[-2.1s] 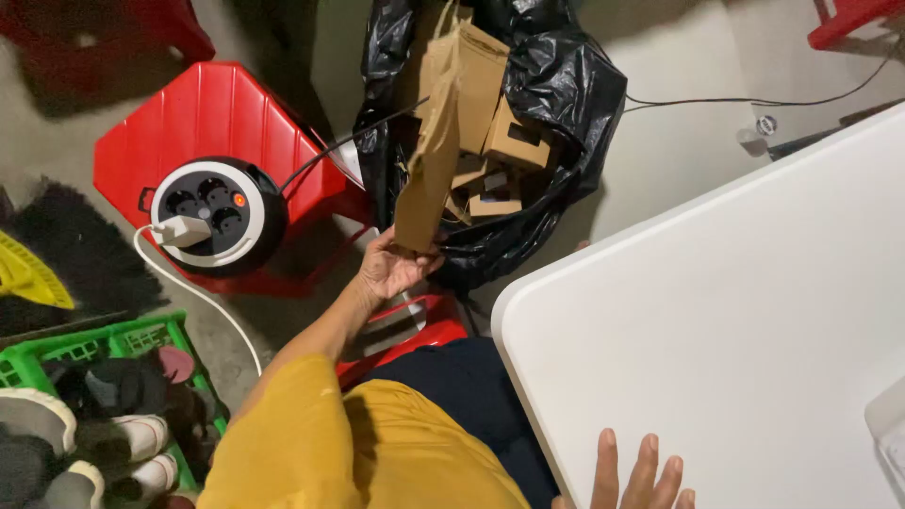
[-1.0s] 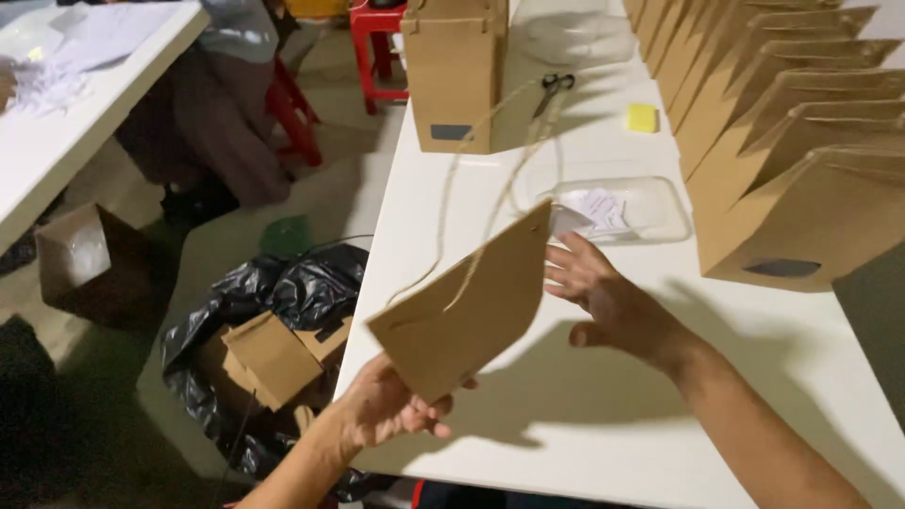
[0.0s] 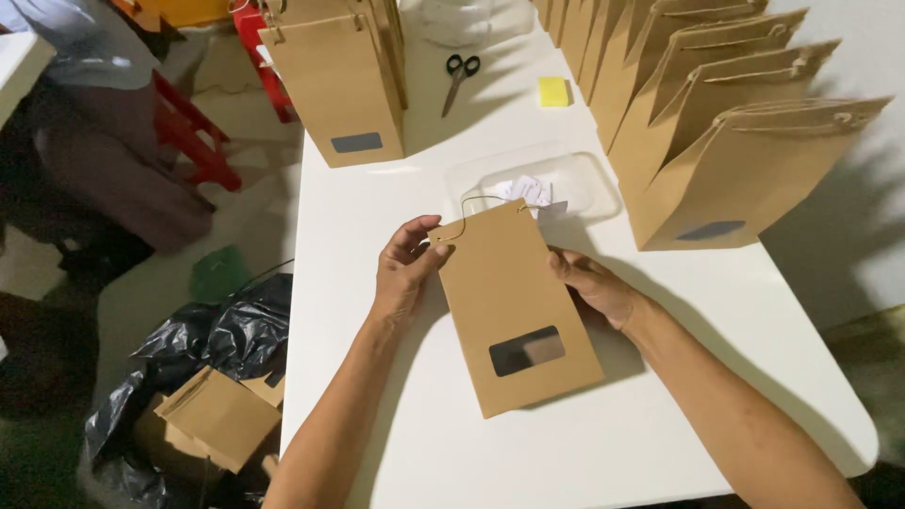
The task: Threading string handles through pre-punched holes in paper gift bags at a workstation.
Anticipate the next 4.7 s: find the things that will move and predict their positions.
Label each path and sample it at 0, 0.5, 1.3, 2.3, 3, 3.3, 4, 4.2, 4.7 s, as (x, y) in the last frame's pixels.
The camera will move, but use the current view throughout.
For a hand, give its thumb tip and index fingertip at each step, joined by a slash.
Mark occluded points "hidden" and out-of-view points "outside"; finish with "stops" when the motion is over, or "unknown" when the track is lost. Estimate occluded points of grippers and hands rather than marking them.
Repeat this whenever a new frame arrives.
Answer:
brown paper gift bag with window: (516, 304) (503, 345) (515, 352) (512, 366) (510, 370) stops
twine string handle: (478, 199) (495, 201) (553, 205) (449, 259) (451, 256) (452, 262) (449, 284) (448, 288) (436, 265)
left hand: (451, 250)/(438, 220) (454, 255)/(454, 247) (463, 264)/(457, 250) (442, 243)/(439, 240) (450, 247)/(445, 243) (447, 248)/(433, 248) (427, 299)/(433, 271) (432, 299)/(432, 288) (428, 262)/(427, 255)
right hand: (538, 237)/(506, 247) (520, 233)/(542, 241) (482, 254)/(480, 254) (456, 262)/(454, 258) (458, 258)/(456, 251) (455, 259)/(458, 252) (469, 254)/(470, 253) (464, 271)/(468, 268) (452, 279)/(451, 274)

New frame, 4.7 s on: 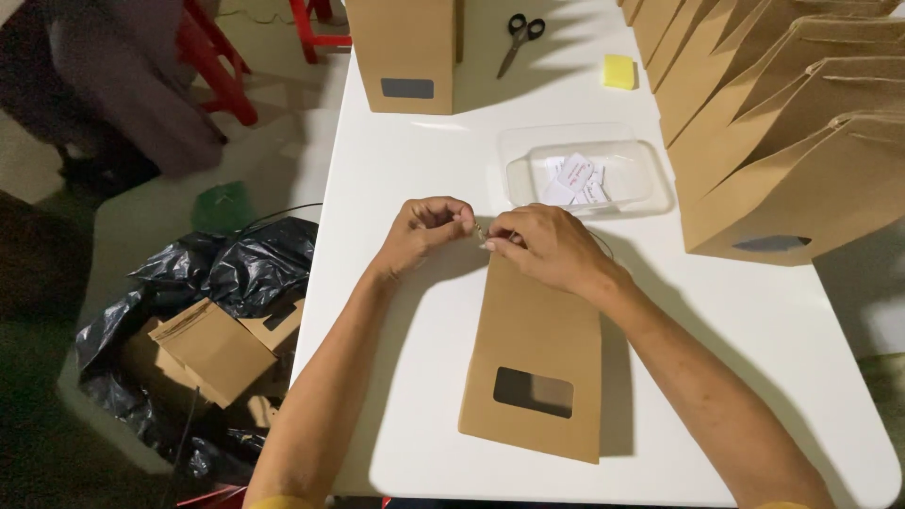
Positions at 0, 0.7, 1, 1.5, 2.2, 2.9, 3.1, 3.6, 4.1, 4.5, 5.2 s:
twine string handle: (481, 232) (607, 245) (610, 244) (609, 245) (613, 247) (614, 244) (617, 245) (618, 246) (618, 249) stops
left hand: (472, 228)/(471, 220) (497, 224)/(493, 214) (491, 219)/(490, 214) (487, 226)/(488, 220) (484, 227)/(487, 222) (485, 243)/(484, 235) (488, 240)/(487, 234) (490, 241)/(488, 236) stops

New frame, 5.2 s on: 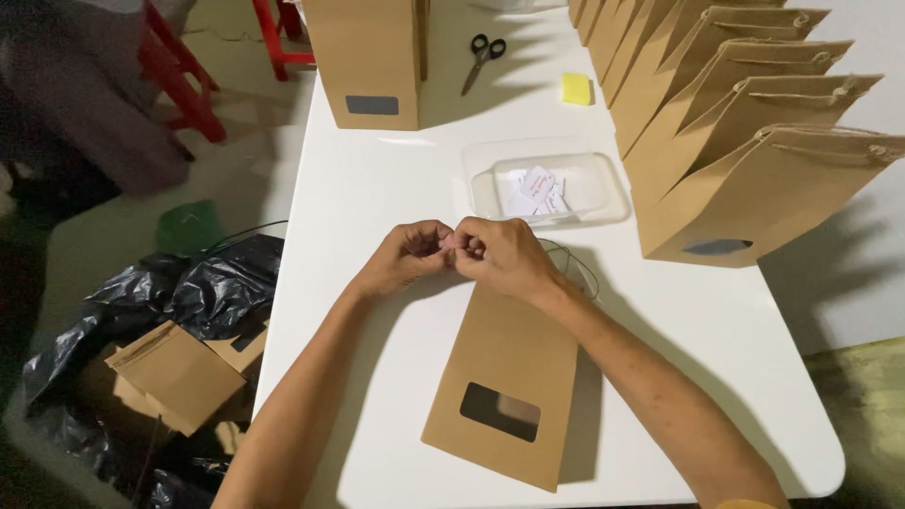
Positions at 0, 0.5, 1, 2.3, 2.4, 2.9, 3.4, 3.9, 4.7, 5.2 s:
brown paper gift bag with window: (509, 375) (509, 371) (507, 373) (503, 378) (504, 377) (499, 381) (489, 302) (513, 327) (501, 380) (500, 378)
twine string handle: (574, 262) (574, 266) (575, 261) (570, 261) (458, 257) (494, 266) (531, 251) (529, 250) (570, 267) (568, 264)
right hand: (461, 252)/(464, 253) (457, 250)/(461, 242) (461, 246)/(458, 244) (457, 253)/(470, 252) (457, 257)/(470, 252) (500, 255)/(513, 246) (435, 384)/(450, 380) (422, 431)/(421, 437) (456, 252)/(466, 257) (458, 255)/(465, 253)

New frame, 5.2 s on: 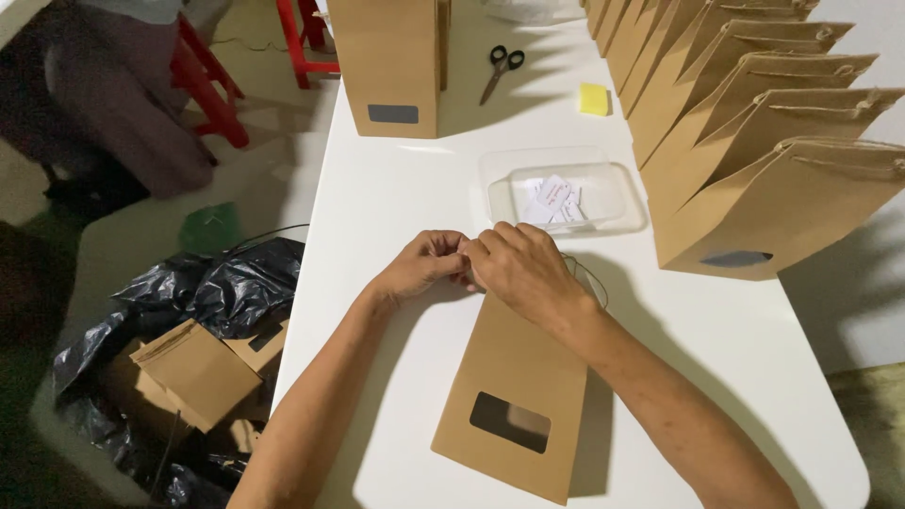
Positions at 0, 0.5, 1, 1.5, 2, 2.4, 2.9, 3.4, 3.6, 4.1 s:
brown paper gift bag with window: (516, 386) (517, 390) (514, 388) (514, 384) (514, 383) (510, 376) (508, 372) stops
twine string handle: (587, 274) (584, 276) (585, 279) (581, 279) (481, 259) (487, 251) (471, 227) (461, 252) (454, 252) (462, 256)
left hand: (479, 272)/(476, 269) (471, 260)/(471, 261) (474, 258)/(472, 257) (474, 255)/(473, 256) (481, 257)/(480, 240) (490, 267)/(487, 258) (476, 246)/(472, 240) (458, 226)/(456, 227) (443, 217)/(441, 221) (446, 222)/(440, 224)
right hand: (477, 263)/(484, 261) (465, 260)/(480, 253) (470, 251)/(472, 249) (469, 249)/(480, 249) (481, 246)/(480, 241) (482, 229)/(484, 222) (493, 257)/(484, 231) (503, 274)/(502, 274) (507, 269)/(509, 273) (538, 269)/(503, 277)

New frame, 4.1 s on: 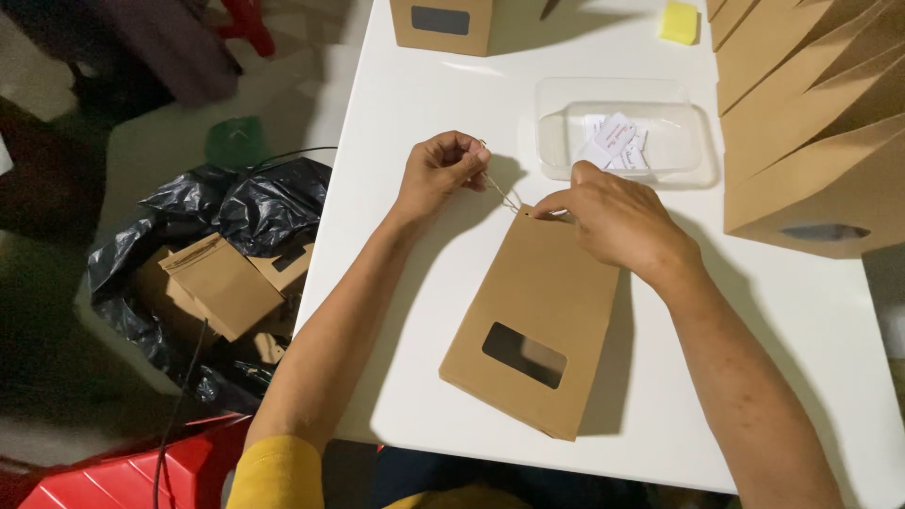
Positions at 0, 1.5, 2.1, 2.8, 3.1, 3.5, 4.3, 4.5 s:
brown paper gift bag with window: (534, 320) (537, 318) (522, 320) (508, 331) stops
twine string handle: (505, 194) (680, 184) (692, 201) (681, 195) (688, 188) (678, 170) (723, 183) (693, 205)
small white paper tag: hidden (643, 246) (655, 238) (617, 241) (616, 231) (603, 230) (599, 232) (597, 225)
left hand: (490, 153)/(483, 155) (551, 201)/(546, 171) (624, 266)/(606, 246) (608, 230)/(609, 230) (609, 219)/(608, 227) (587, 231)/(597, 231) (579, 262)/(572, 262) (586, 253)/(574, 262)
right hand: (591, 216)/(548, 222) (667, 188)/(642, 192) (669, 201)/(643, 207) (658, 200)/(636, 201) (644, 196)/(631, 199) (643, 182)/(630, 179) (672, 199)/(664, 191) (659, 220)/(634, 211)

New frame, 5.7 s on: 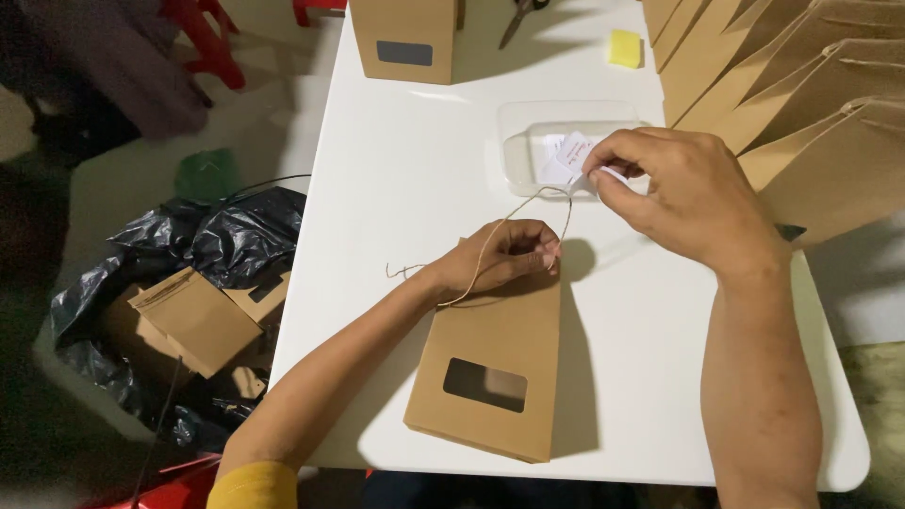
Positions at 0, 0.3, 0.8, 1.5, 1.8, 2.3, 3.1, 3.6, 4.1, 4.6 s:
twine string handle: (520, 206) (492, 218) (502, 202) (515, 205) (508, 194) (522, 242) (568, 215) (600, 222) (565, 277) (565, 289)
small white paper tag: (591, 178) (566, 198) (560, 197) (574, 180) (588, 184) (546, 241) (596, 181) (651, 166) (572, 211) (562, 215)
left hand: (554, 256)/(555, 265) (559, 229)/(566, 222) (544, 210)/(535, 223) (545, 221)/(544, 225) (550, 242)/(538, 185) (508, 181)/(506, 163) (566, 247)/(535, 204) (573, 277)/(578, 253) (570, 238)/(568, 247) (554, 229)/(560, 242)
right hand: (601, 181)/(593, 168) (589, 196)/(590, 191) (573, 202)/(578, 200) (568, 187)/(563, 178) (580, 192)/(574, 182) (537, 249)/(526, 240) (582, 192)/(580, 181) (635, 172)/(632, 156) (570, 224)/(564, 211) (570, 232)/(561, 217)

